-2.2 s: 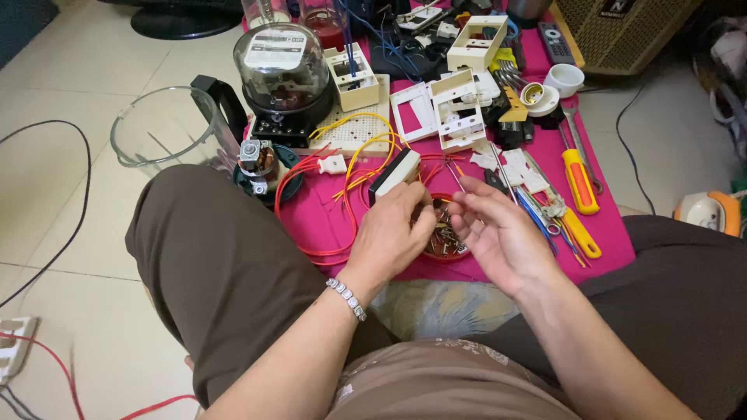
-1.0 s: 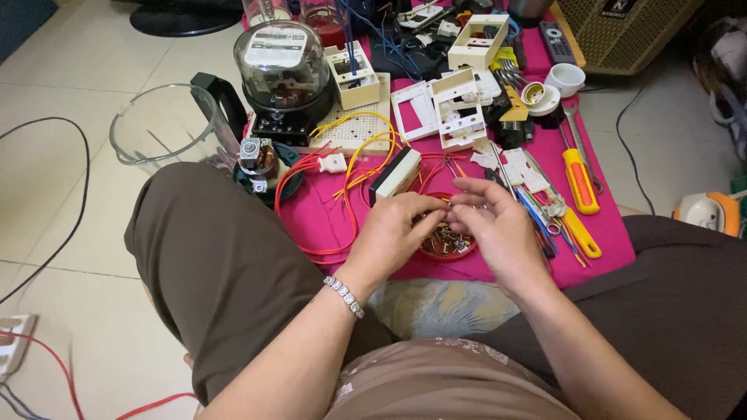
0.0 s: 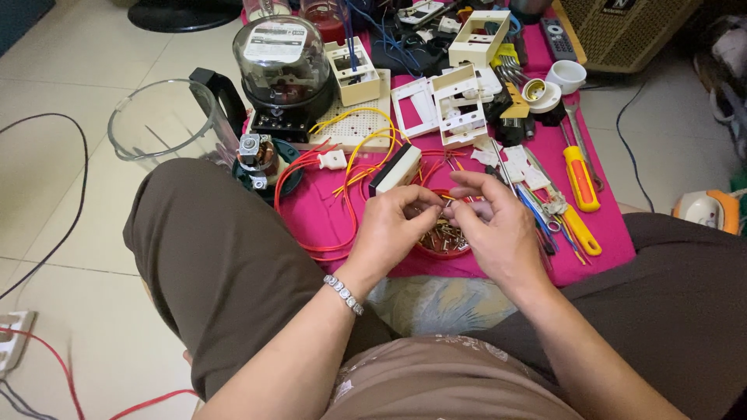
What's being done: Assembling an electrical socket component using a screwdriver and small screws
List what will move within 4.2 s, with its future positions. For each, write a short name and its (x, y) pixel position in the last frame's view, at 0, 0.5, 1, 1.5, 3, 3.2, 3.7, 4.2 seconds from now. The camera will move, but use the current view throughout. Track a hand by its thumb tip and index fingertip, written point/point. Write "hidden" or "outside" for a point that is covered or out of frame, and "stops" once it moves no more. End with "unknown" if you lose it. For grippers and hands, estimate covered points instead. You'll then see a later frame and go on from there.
right hand: (462, 209)/(456, 175) (461, 208)/(455, 175) (462, 204)/(456, 171) (465, 200)/(460, 167) (452, 211)/(448, 181) (451, 210)/(447, 180) stops

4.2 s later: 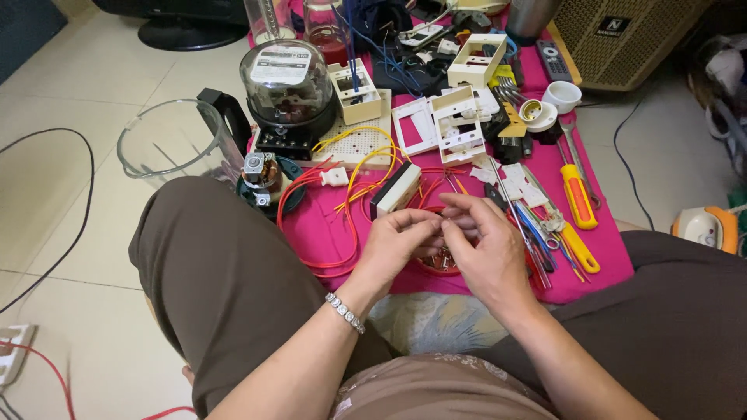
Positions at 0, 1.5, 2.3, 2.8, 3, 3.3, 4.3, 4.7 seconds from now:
small metal screw: (442, 220) (440, 222) (441, 221) (442, 219) (443, 220) (443, 224) (444, 221) (465, 221)
left hand: (436, 225)/(440, 220) (435, 224)/(437, 219) (435, 224)/(439, 220) (437, 223)/(441, 222) (437, 226)/(441, 222) (435, 234)/(440, 227) (439, 239)/(436, 238) (446, 249)/(441, 246)
right hand: (447, 225)/(441, 197) (445, 226)/(439, 197) (447, 226)/(440, 199) (447, 225)/(439, 198) (449, 224)/(441, 198) (450, 224)/(442, 198) (455, 223)/(448, 195) (466, 228)/(463, 194)

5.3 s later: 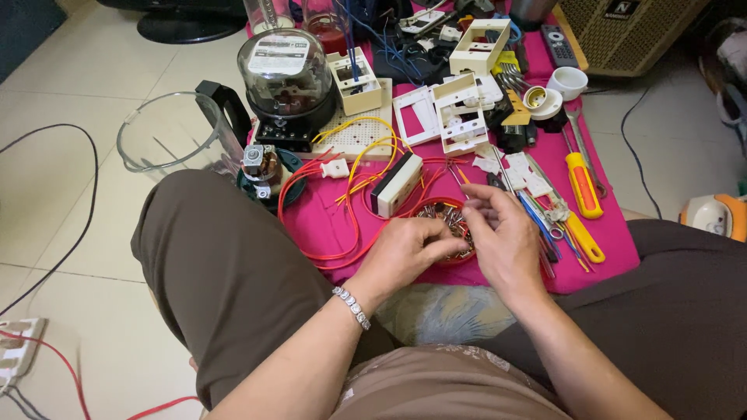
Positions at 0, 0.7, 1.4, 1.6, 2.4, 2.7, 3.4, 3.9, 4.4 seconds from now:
small metal screw: (465, 204) (449, 221) (446, 214) (441, 216) (445, 218) (448, 219) (446, 222) stops
left hand: (459, 247)/(450, 252) (443, 231)/(450, 220) (439, 230)/(443, 224) (435, 230)/(436, 227) (434, 220)/(435, 233) (439, 229)/(443, 223) (439, 233)/(446, 224) (436, 232)/(436, 229) (434, 220)/(432, 224)
right hand: (468, 214)/(465, 190) (456, 228)/(447, 193) (447, 221)/(433, 195) (445, 222)/(431, 197) (451, 222)/(440, 196) (455, 222)/(441, 196) (453, 222)/(441, 199) stops

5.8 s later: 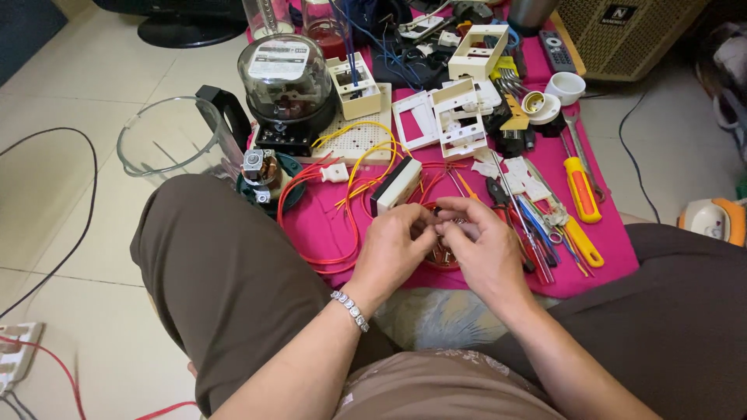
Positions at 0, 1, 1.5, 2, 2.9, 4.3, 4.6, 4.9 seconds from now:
small metal screw: (438, 228) (442, 222) (440, 219) (441, 217) (459, 223) hidden hidden hidden
left hand: (433, 233)/(434, 228) (434, 228)/(442, 221) (432, 216)/(438, 211) (433, 222)/(439, 223) (395, 195)/(399, 199) (387, 200)/(387, 185) (383, 191)/(386, 182) (378, 186)/(375, 172)
right hand: (450, 231)/(438, 205) (449, 230)/(439, 206) (450, 228)/(440, 200) (448, 222)/(441, 198) (466, 233)/(463, 224) (450, 248)/(444, 239) (469, 238)/(463, 229) (474, 237)/(468, 227)

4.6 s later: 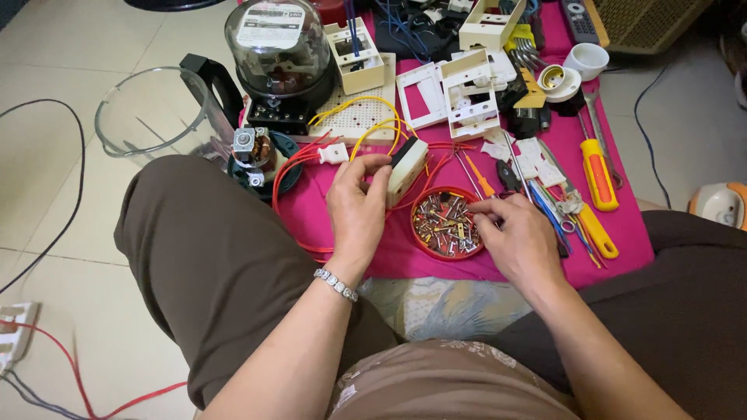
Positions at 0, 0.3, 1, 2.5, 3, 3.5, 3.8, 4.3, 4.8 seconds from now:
left hand: (389, 172)/(392, 162) (383, 167)/(380, 151) (406, 195)/(389, 157) (399, 182)/(380, 158) (398, 182)/(379, 159) (400, 182)/(382, 158) (402, 183)/(384, 159) stops
right hand: (478, 222)/(471, 212) (483, 221)/(477, 211) (479, 224)/(474, 213) (435, 202)/(440, 201) (443, 201)/(439, 192) (446, 205)/(448, 198) (437, 203)/(437, 196) (456, 233)/(429, 226) (479, 229)/(456, 230)

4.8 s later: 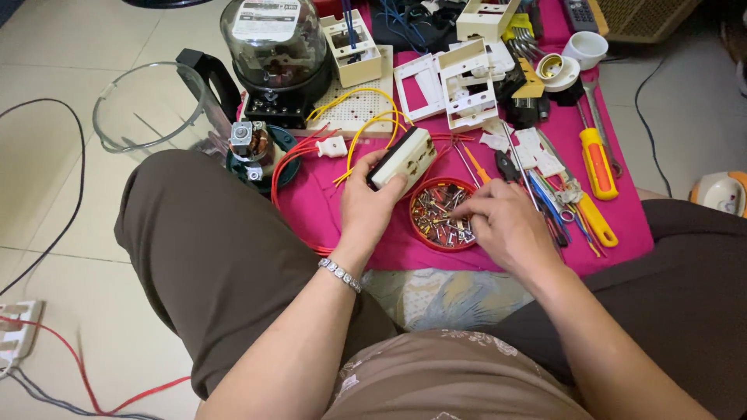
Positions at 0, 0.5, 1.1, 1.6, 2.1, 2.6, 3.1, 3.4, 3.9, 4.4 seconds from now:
small metal screw: hidden hidden hidden hidden (436, 222) (464, 170) (428, 137) (408, 134) (405, 138) (408, 145)
left hand: (404, 178)/(386, 153) (408, 180)/(390, 154) (410, 180)/(392, 155) (409, 181)/(392, 156) (410, 182)/(393, 156) (398, 172)/(384, 149) (395, 183)/(372, 141) (395, 186)/(378, 149) (399, 187)/(387, 150) (412, 185)/(398, 152)
right hand: (480, 218)/(456, 219) (481, 222)/(460, 221) (472, 224)/(452, 228) (473, 221)/(457, 213) (441, 230)/(435, 221) (468, 181)/(469, 169) (435, 141)/(438, 128) (416, 140)/(420, 131) (408, 145)/(420, 122) (404, 152)/(410, 117)

